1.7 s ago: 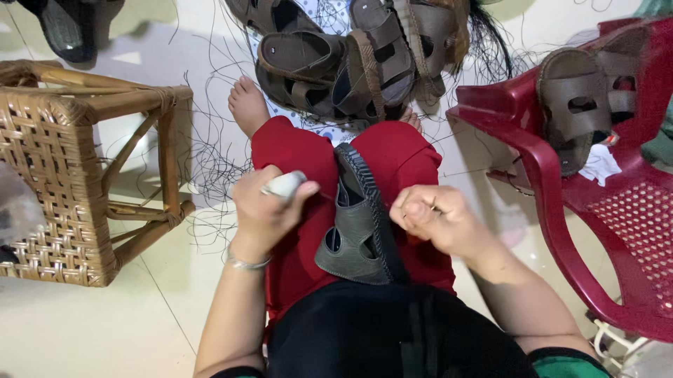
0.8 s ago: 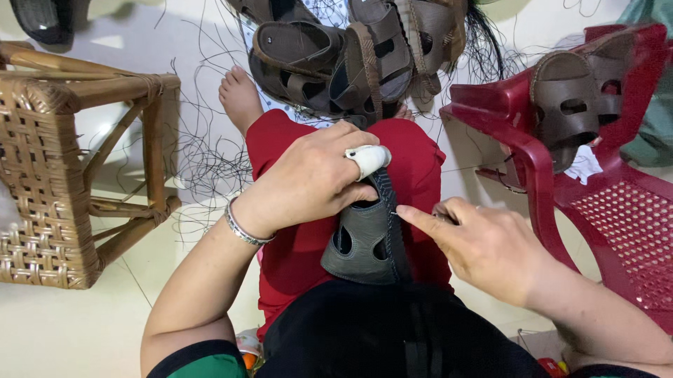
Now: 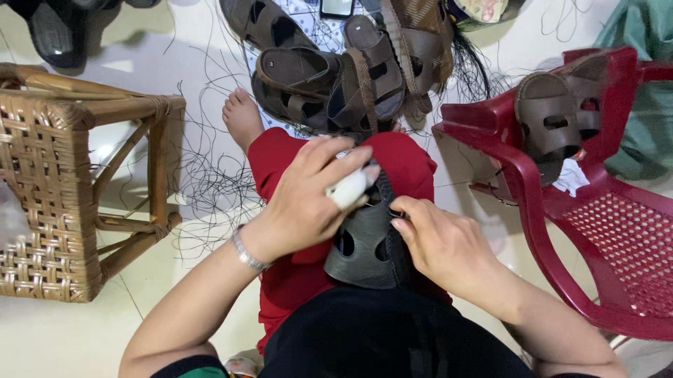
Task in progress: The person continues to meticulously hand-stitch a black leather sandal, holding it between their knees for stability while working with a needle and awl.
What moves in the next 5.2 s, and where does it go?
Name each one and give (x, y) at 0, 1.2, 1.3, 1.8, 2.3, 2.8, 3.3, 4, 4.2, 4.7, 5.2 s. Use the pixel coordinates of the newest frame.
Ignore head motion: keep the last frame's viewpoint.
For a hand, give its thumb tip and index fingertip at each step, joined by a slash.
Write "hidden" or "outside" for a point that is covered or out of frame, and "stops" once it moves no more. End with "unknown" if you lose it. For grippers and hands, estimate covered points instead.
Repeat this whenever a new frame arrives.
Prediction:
stitching awl: (405, 215) (469, 228) (453, 230) (446, 251) (400, 216) (409, 217) (409, 217) (406, 211) (407, 213) (409, 215) (584, 164)
black stitching thread: hidden (410, 222) (406, 225) (404, 231) (390, 212) (387, 204) (385, 198) (389, 202) (388, 202) (392, 203) (451, 195)
left hand: (370, 196)/(375, 173) (354, 201)/(354, 190) (360, 195)/(358, 179) (352, 217)/(351, 197) (344, 205)/(347, 191) (334, 191)/(338, 181) (325, 186)/(330, 177) (325, 185)/(331, 178) (326, 185)/(331, 178) (330, 186)/(334, 181) (321, 209)/(327, 203)
right hand: (397, 224)/(395, 204) (451, 241)/(430, 215) (429, 236)/(420, 246) (419, 264)/(418, 266) (397, 215)/(397, 208) (397, 207)/(395, 206) (397, 205)/(394, 205) (397, 202)/(401, 209) (397, 203)/(402, 209) (398, 205)/(397, 211) (578, 147)/(576, 148)

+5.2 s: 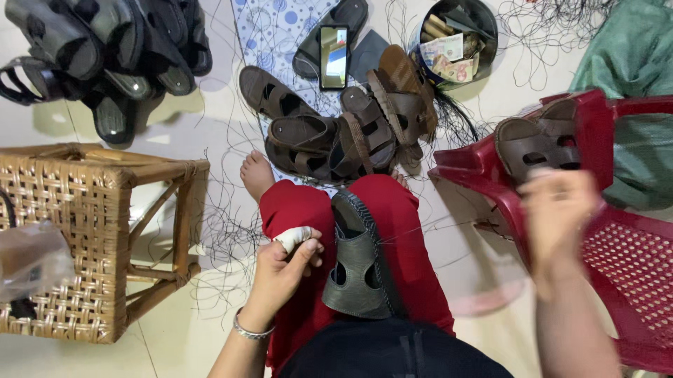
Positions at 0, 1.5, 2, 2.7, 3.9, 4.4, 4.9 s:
stitching awl: (552, 191) (420, 234) (405, 248) (386, 244) (429, 259) (440, 231) (432, 234)
black stitching thread: (431, 226) (336, 230) (336, 233) (335, 236) (384, 249) (395, 231) (414, 227)
left hand: (314, 242)/(320, 238) (349, 264)/(330, 225) (369, 262)/(336, 266) (332, 240)/(333, 229) (321, 228)/(321, 202) (303, 226)/(305, 203) (307, 233)/(311, 221)
right hand: (543, 177)/(541, 178) (422, 232)/(403, 209) (421, 266)/(379, 241) (381, 252)/(379, 237) (403, 258)/(407, 249) (423, 210)/(422, 214) unknown

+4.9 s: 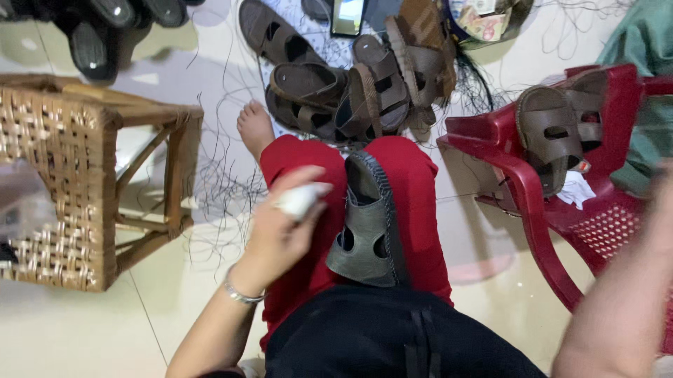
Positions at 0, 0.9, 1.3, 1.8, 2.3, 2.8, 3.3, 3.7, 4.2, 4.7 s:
black leather sandal: (367, 224) (367, 224) (367, 224) (366, 224) (367, 222) (365, 217) (367, 210) (367, 210) (367, 210) (374, 221)
stitching awl: (446, 208) (431, 214) (430, 214) (429, 215) (432, 218) (390, 204) (393, 203) (394, 203) (399, 207) (427, 206)
black stitching thread: (431, 200) (393, 211) (304, 198) hidden hidden hidden (360, 194) (353, 196) hidden hidden
left hand: (313, 198)/(319, 185) (339, 189)/(314, 199) (224, 179)/(206, 164) (373, 202)/(374, 164) (377, 199)/(373, 167) (380, 188)/(364, 166) (355, 219)/(333, 220) (340, 205)/(323, 207) (355, 224)/(355, 220) (365, 210)/(351, 204)

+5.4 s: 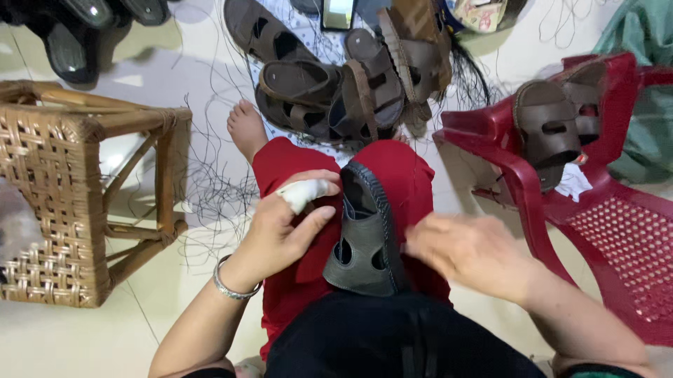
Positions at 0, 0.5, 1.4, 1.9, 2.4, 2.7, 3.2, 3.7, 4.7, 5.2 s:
stitching awl: (488, 193) (529, 178) (461, 215) (424, 234) (446, 217) (437, 219) (423, 222) (397, 219) (478, 230) hidden
black stitching thread: (397, 236) (416, 200) (434, 198) (287, 188) (299, 183) (328, 199) (314, 197) (346, 207) (410, 225) (327, 201)
left hand: (332, 208)/(336, 193) (312, 238)/(268, 250) (138, 153)/(146, 162) (43, 134)/(86, 127) (139, 112)/(166, 135) (308, 213)/(303, 199) (378, 235)/(359, 227) (324, 207)/(320, 212) (320, 187)/(321, 161) (308, 193)/(309, 173)
right hand: (411, 248)/(414, 255) (493, 167)/(497, 171) unknown

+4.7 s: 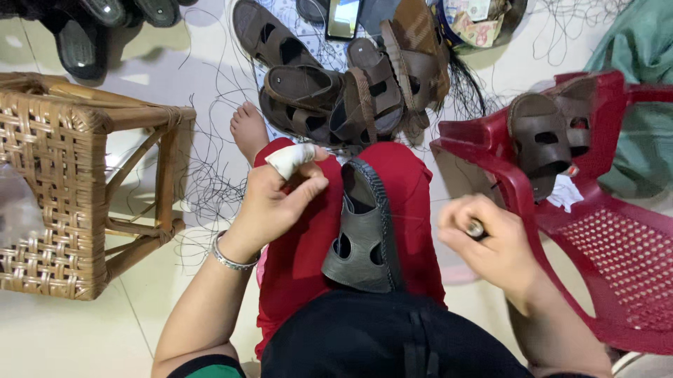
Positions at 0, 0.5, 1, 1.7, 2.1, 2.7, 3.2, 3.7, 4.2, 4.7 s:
stitching awl: (474, 228) hidden hidden (430, 228) (479, 204) (432, 206) (422, 208) (404, 205) (408, 210) (410, 209)
black stitching thread: (410, 220) (330, 196) (433, 203) (402, 218) (414, 199) hidden hidden (354, 201) (382, 199) (417, 189)
left hand: (325, 181)/(327, 156) (312, 187)/(314, 168) (294, 193)/(300, 185) (358, 204)/(340, 202) (294, 216)/(304, 203) (366, 199)/(377, 156) (382, 195)/(355, 176) (342, 216)/(326, 211) (373, 201)/(357, 204) (329, 176)/(324, 155)
right hand: (433, 239)/(449, 237) (409, 199)/(403, 195) (644, 147)/(630, 153) (418, 218)/(404, 238) (460, 179)/(464, 169) (429, 226)/(395, 203) (436, 229)/(397, 203) (401, 214)/(392, 196) (398, 220)/(395, 197) (505, 206)/(490, 177)

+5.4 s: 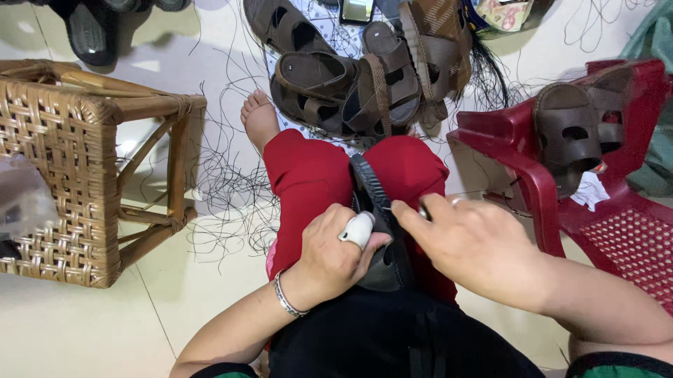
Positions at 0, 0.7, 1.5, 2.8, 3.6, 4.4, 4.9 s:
stitching awl: (423, 212) (397, 209) (450, 207) (453, 212) (500, 170) (447, 224) hidden
black stitching thread: (392, 197) (360, 200) hidden (419, 208) (439, 208) (411, 218) (434, 195)
left hand: (387, 237)/(362, 224) (344, 200)/(349, 197) (368, 210)/(380, 189) unknown
right hand: (435, 225)/(399, 205) (402, 220)/(413, 217) (445, 224)/(413, 196) (430, 215)/(424, 215) (475, 161)/(474, 158) (425, 216)/(415, 217) (659, 103)/(654, 109)

